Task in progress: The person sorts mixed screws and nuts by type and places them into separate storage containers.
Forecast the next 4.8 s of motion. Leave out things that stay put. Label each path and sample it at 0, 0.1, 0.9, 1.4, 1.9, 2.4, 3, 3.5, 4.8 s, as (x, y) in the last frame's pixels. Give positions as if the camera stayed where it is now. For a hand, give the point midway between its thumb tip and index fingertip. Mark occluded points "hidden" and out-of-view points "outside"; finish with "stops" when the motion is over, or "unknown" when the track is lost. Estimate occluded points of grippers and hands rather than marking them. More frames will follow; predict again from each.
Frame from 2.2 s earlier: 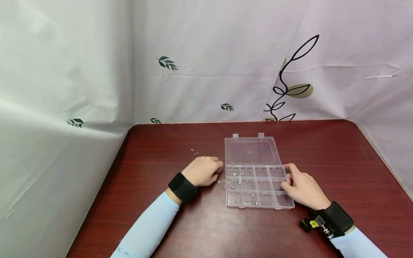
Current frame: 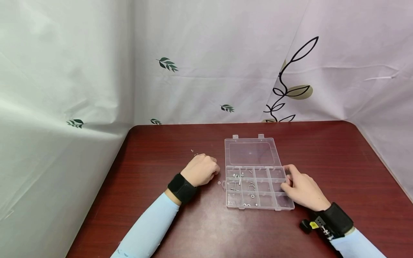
left hand: (211, 174) (211, 174) (221, 172) (243, 194) (249, 203) (249, 200) (226, 177) (220, 182) (218, 178)

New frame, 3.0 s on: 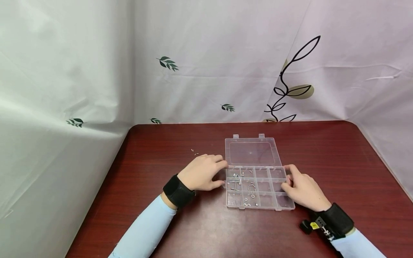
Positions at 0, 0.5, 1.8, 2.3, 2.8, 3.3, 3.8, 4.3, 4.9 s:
small silver hex nut: (219, 183) (219, 183) (220, 180) hidden hidden hidden (252, 205) stops
left hand: (226, 177) (220, 182) (219, 178) (241, 190) (254, 199) (263, 199) (232, 169) (207, 154) (200, 153)

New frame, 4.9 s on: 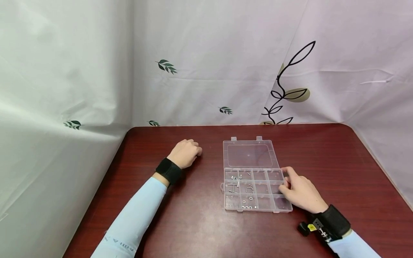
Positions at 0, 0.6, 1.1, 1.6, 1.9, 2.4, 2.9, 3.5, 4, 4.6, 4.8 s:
left hand: (198, 156) (196, 156) (198, 156) (232, 165) (255, 176) (263, 179) (263, 179) (217, 166) (194, 160) stops

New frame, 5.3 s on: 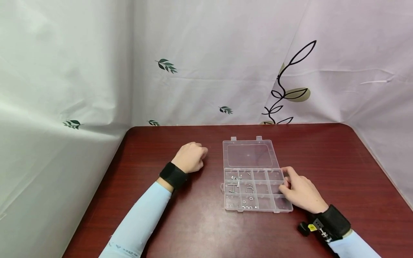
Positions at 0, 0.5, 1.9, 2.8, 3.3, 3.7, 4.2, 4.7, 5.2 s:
left hand: (200, 159) (239, 172) (206, 153) (190, 152) (192, 154) (192, 154) (202, 155) (248, 173) (261, 178)

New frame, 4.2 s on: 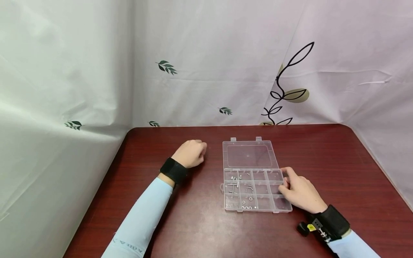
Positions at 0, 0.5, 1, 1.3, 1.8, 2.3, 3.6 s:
left hand: (202, 155) (247, 173) (260, 178) (244, 170) (205, 158) (192, 160) (241, 171)

